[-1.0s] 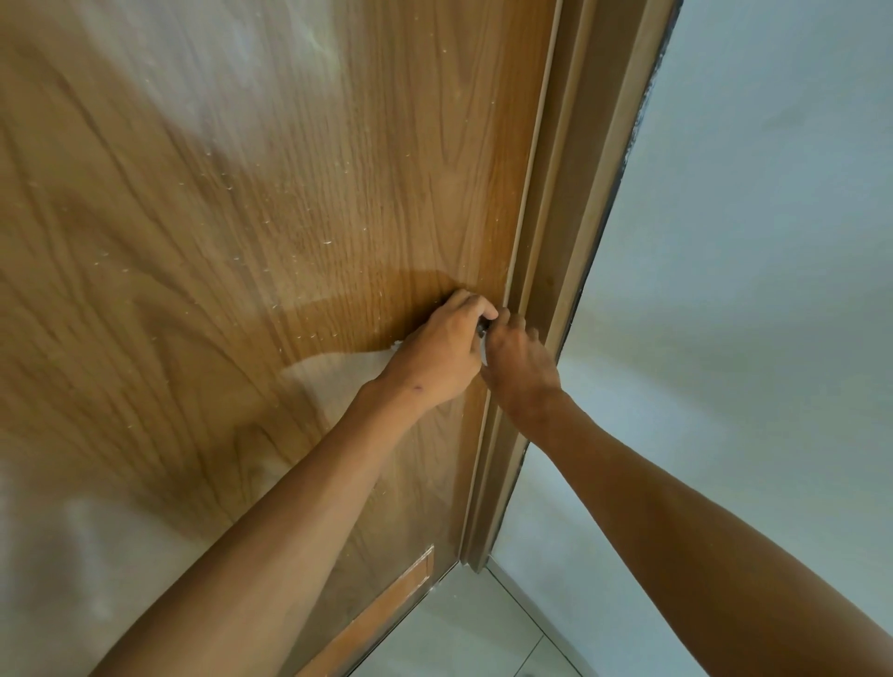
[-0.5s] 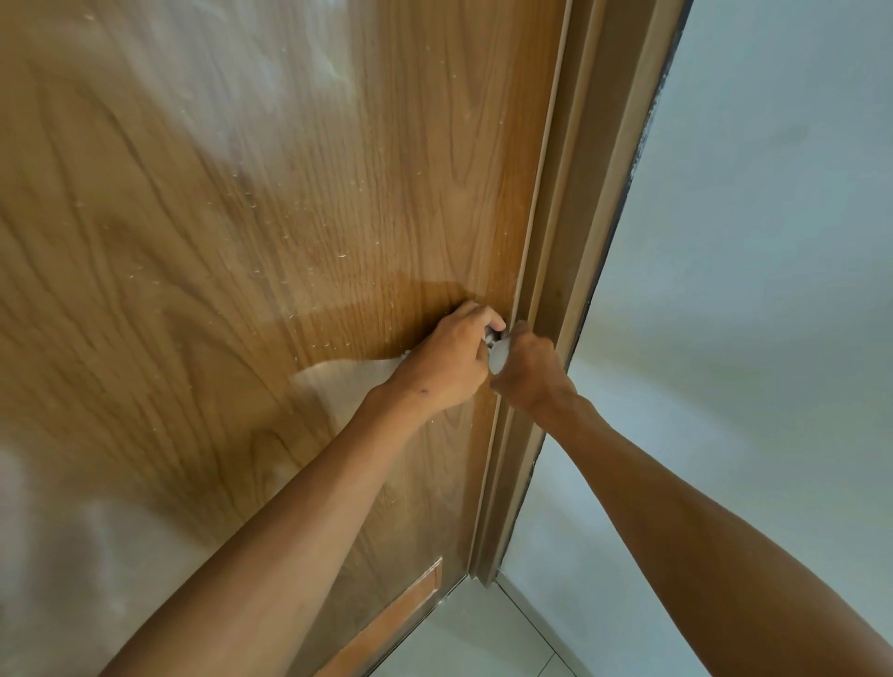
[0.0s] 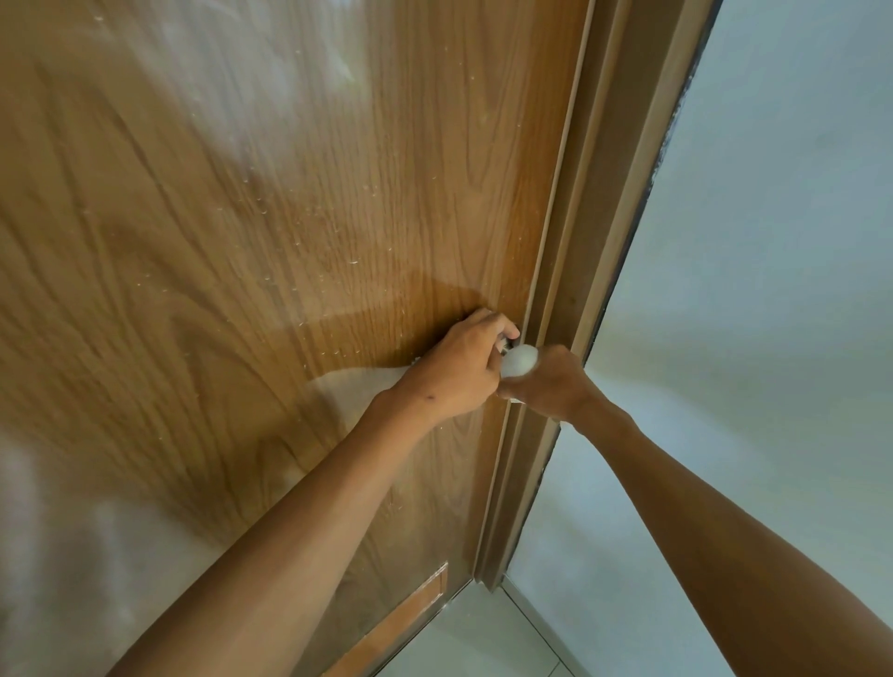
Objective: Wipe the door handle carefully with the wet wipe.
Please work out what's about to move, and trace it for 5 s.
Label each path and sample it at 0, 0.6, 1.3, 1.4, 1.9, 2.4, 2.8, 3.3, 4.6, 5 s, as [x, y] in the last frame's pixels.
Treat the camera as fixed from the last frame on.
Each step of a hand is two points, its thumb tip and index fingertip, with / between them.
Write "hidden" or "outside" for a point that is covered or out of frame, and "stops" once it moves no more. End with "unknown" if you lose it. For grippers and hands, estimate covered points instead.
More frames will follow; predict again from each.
white wet wipe: [518, 362] [519, 368] [534, 377] [543, 385] [556, 333] [513, 359] [534, 405] [517, 418] [533, 398] [512, 416]
left hand: [497, 345]/[517, 331] [498, 363]/[522, 343] [524, 397]/[539, 382] [524, 402]/[536, 391] [490, 353]/[509, 329] [489, 353]/[511, 330] [499, 359]/[524, 332] [520, 366]/[512, 356] [515, 355]/[509, 327] [522, 368]/[519, 355]
right hand: [490, 389]/[517, 356] [506, 399]/[525, 359] [521, 390]/[518, 385] [521, 397]/[528, 380] [567, 342]/[559, 317] [514, 365]/[508, 338] [538, 370]/[516, 367] [515, 376]/[495, 371] [532, 366]/[519, 355] [538, 363]/[510, 372]

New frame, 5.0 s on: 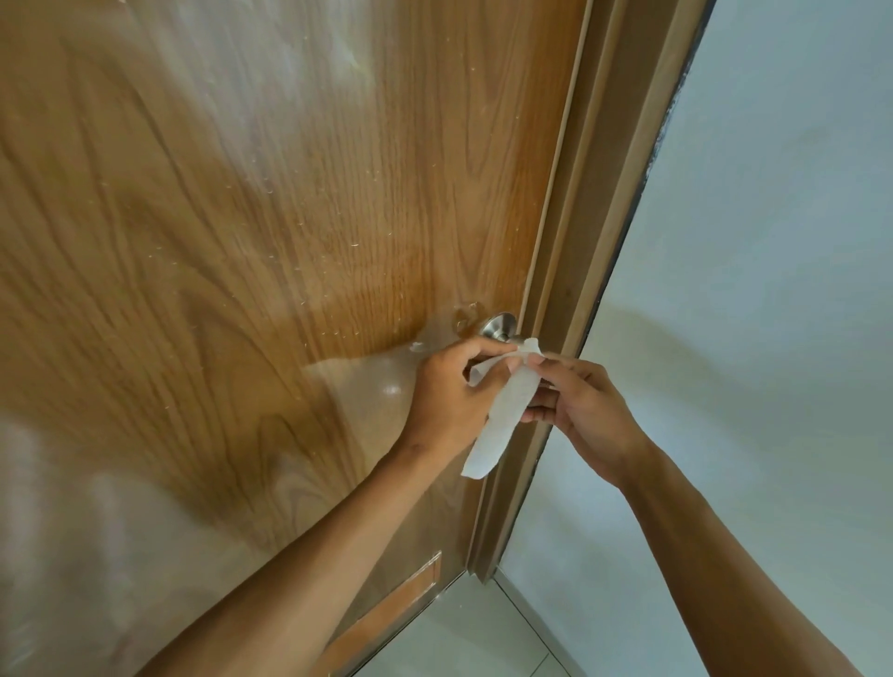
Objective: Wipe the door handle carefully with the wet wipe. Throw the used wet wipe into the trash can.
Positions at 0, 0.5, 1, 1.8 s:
white wet wipe: [505, 401] [507, 416] [506, 482] outside
left hand: [515, 354]/[513, 343] [504, 361]/[504, 350] [462, 457]/[475, 456] outside
right hand: [531, 350]/[504, 358] [511, 362]/[511, 357] [499, 473]/[494, 466] outside

